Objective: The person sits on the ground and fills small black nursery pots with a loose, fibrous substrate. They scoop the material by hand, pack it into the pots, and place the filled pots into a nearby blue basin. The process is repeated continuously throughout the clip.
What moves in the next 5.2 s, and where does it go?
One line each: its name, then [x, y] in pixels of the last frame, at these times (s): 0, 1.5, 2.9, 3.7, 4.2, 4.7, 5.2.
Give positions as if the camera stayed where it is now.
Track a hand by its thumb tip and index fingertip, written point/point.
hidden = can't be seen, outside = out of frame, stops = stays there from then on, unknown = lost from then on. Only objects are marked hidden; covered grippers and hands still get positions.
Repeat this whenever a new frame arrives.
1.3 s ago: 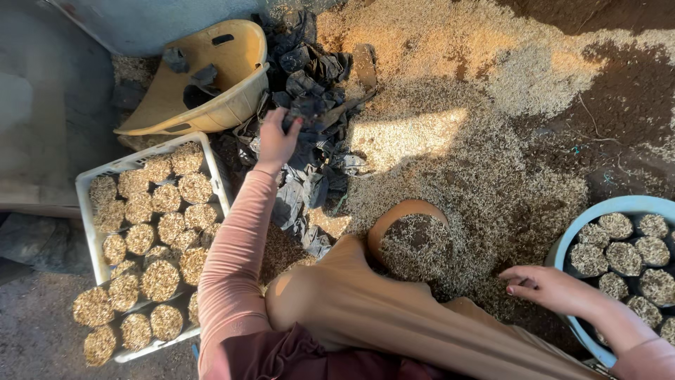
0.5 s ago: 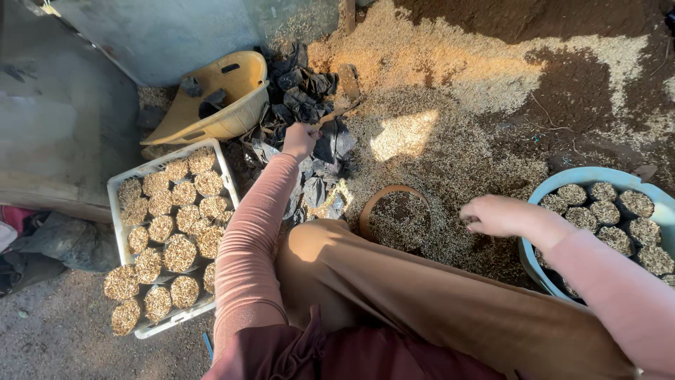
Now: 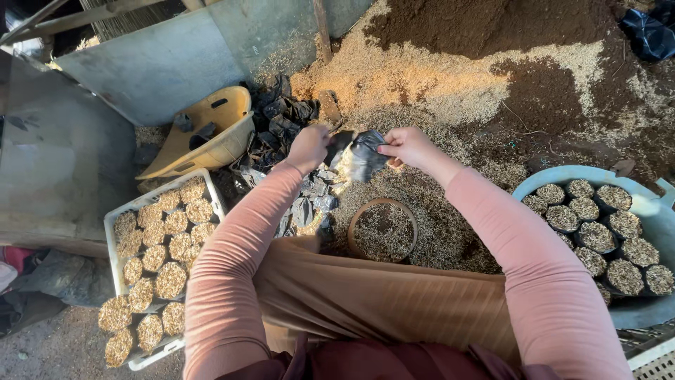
black plastic nursery bag: [356, 154] [389, 141] [386, 151] [346, 125] [366, 143] [398, 185] [397, 178]
left hand: [325, 142]/[327, 139] [393, 153]/[379, 153] [363, 157]/[374, 148] [333, 137]/[341, 118] [351, 144]/[361, 138] [388, 181]/[397, 177] [389, 182]/[398, 175]
right hand: [382, 150]/[381, 153] [403, 141]/[402, 144] [398, 154]/[397, 147] [340, 166]/[335, 140] [367, 201]/[367, 185] [420, 173]/[422, 159] [401, 197]/[392, 176]

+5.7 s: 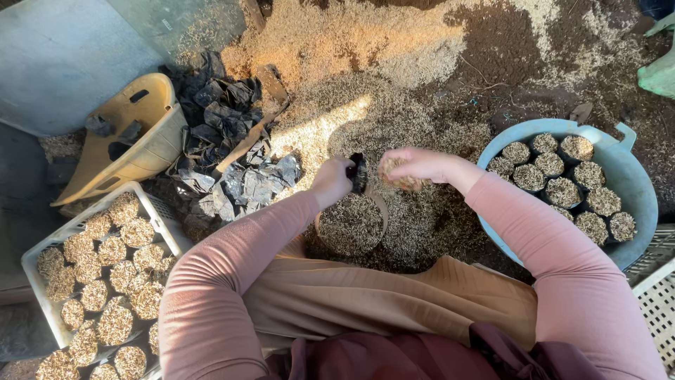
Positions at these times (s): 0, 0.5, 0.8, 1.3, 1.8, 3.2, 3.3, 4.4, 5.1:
black plastic nursery bag: [358, 173] [359, 181] [358, 183] [353, 194] [365, 198] [365, 205] [367, 206] [361, 206] [366, 202]
left hand: [348, 183]/[353, 165] [358, 193]/[355, 178] [351, 191]/[355, 176] [344, 188]/[351, 187] [352, 201]/[365, 188] [351, 199]/[365, 193] [353, 200]/[367, 190] stops
right hand: [386, 177]/[379, 170] [367, 186]/[363, 167] [375, 193]/[359, 191] [374, 201]/[365, 196] [356, 186]/[367, 170] [386, 174]/[407, 161] [373, 188]/[383, 178] [384, 209]/[363, 213] [373, 183]/[378, 174]

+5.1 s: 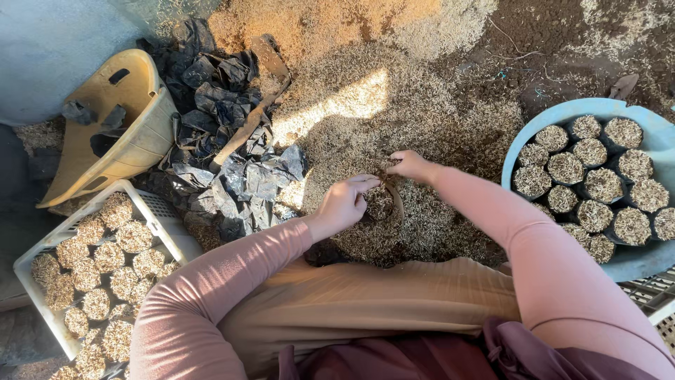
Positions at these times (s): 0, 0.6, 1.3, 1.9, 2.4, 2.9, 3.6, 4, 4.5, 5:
black plastic nursery bag: [378, 202] [370, 204] [374, 205] [366, 204] [362, 205] [375, 203] [376, 204] [370, 211] [379, 210] [372, 207]
left hand: [360, 198]/[379, 183] [355, 199]/[374, 180] [357, 199]/[378, 181] [350, 197]/[368, 182] [353, 197]/[369, 186] [362, 218]/[364, 206] [352, 217]/[362, 214] [351, 218]/[355, 216] [350, 221]/[357, 218] [347, 223]/[360, 220]
right hand: [383, 172]/[388, 160] [387, 211]/[371, 205] [381, 204]/[379, 195] [381, 208]/[361, 201] [379, 221]/[365, 215] [373, 163]/[372, 152] [380, 188]/[368, 180] [381, 215]/[369, 208] [383, 198]/[378, 196] [418, 196]/[408, 186]

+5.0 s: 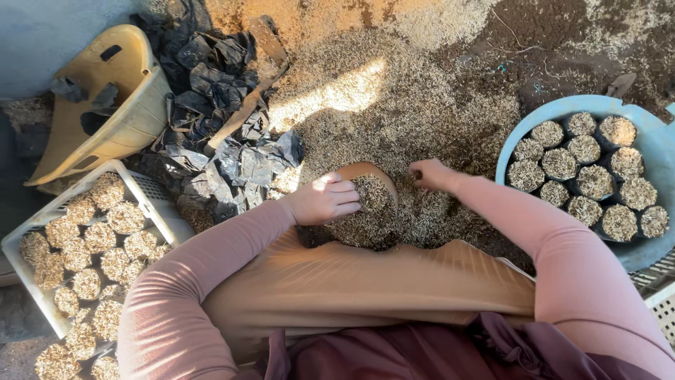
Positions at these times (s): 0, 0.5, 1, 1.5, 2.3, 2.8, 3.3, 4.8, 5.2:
black plastic nursery bag: [369, 194] [367, 193] [361, 187] [370, 195] [357, 197] [351, 200] [357, 200] [352, 201] [357, 202]
left hand: [344, 210]/[356, 207] [342, 206]/[350, 203] [343, 205]/[350, 200] [344, 204]/[355, 201] [347, 186]/[347, 187] [345, 199]/[350, 210] stops
right hand: [413, 185]/[403, 175] [369, 190]/[353, 183] [375, 206]/[364, 201] [369, 195]/[366, 191] [362, 203]/[359, 199] [358, 215]/[348, 207] [368, 210]/[361, 197] [366, 216]/[351, 213] [366, 200]/[357, 194]

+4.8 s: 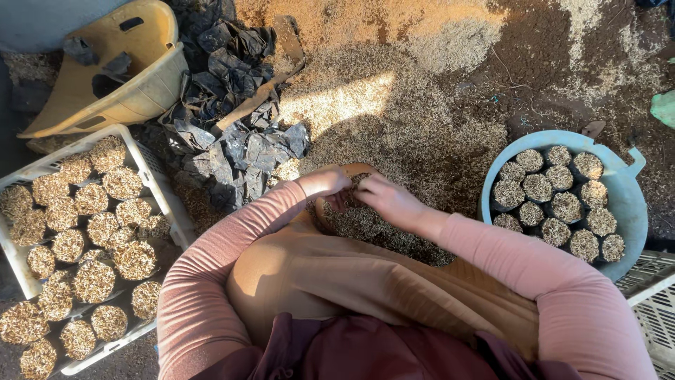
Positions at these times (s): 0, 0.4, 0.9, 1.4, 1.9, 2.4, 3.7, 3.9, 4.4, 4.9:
black plastic nursery bag: [359, 188] [369, 186] [380, 171] [401, 168] [391, 175] [386, 167] [375, 161] [378, 166] stops
left hand: [352, 182]/[349, 196] [348, 185]/[348, 201] [351, 189]/[347, 202] [355, 199]/[365, 179] [354, 213]/[368, 199] [348, 206]/[359, 200] [347, 209]/[353, 206] stops
right hand: [372, 201]/[359, 195] [375, 186]/[366, 179] [370, 187]/[363, 181] [372, 184]/[364, 164] [374, 191]/[382, 185] [403, 206]/[395, 182] [369, 187]/[360, 180] [371, 201]/[362, 194] [378, 204]/[366, 198] [372, 197]/[360, 193]

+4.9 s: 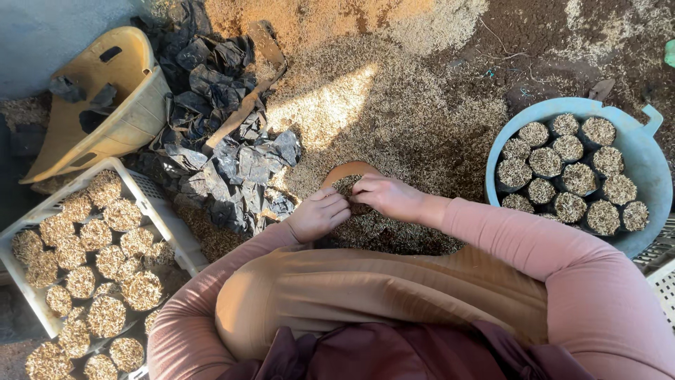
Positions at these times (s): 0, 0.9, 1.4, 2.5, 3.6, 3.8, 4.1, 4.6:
black plastic nursery bag: [350, 191] [597, 192] [614, 236] stops
black plastic nursery bag: [285, 148] hidden hidden hidden [289, 121] [330, 115] [359, 111] [363, 111]
left hand: [340, 217]/[345, 211] [401, 176]/[423, 171] [382, 189]/[374, 182] [315, 162]/[286, 163] [274, 115]/[265, 112] [331, 94]/[313, 79] [339, 91]/[341, 81] [345, 105]/[349, 95]
right hand: [365, 202]/[353, 199] [549, 163]/[546, 172] [600, 221]/[599, 232] [462, 196]/[463, 193] [381, 154]/[373, 138] [354, 126]/[352, 95] [391, 105]/[387, 80] [382, 105]/[380, 89]

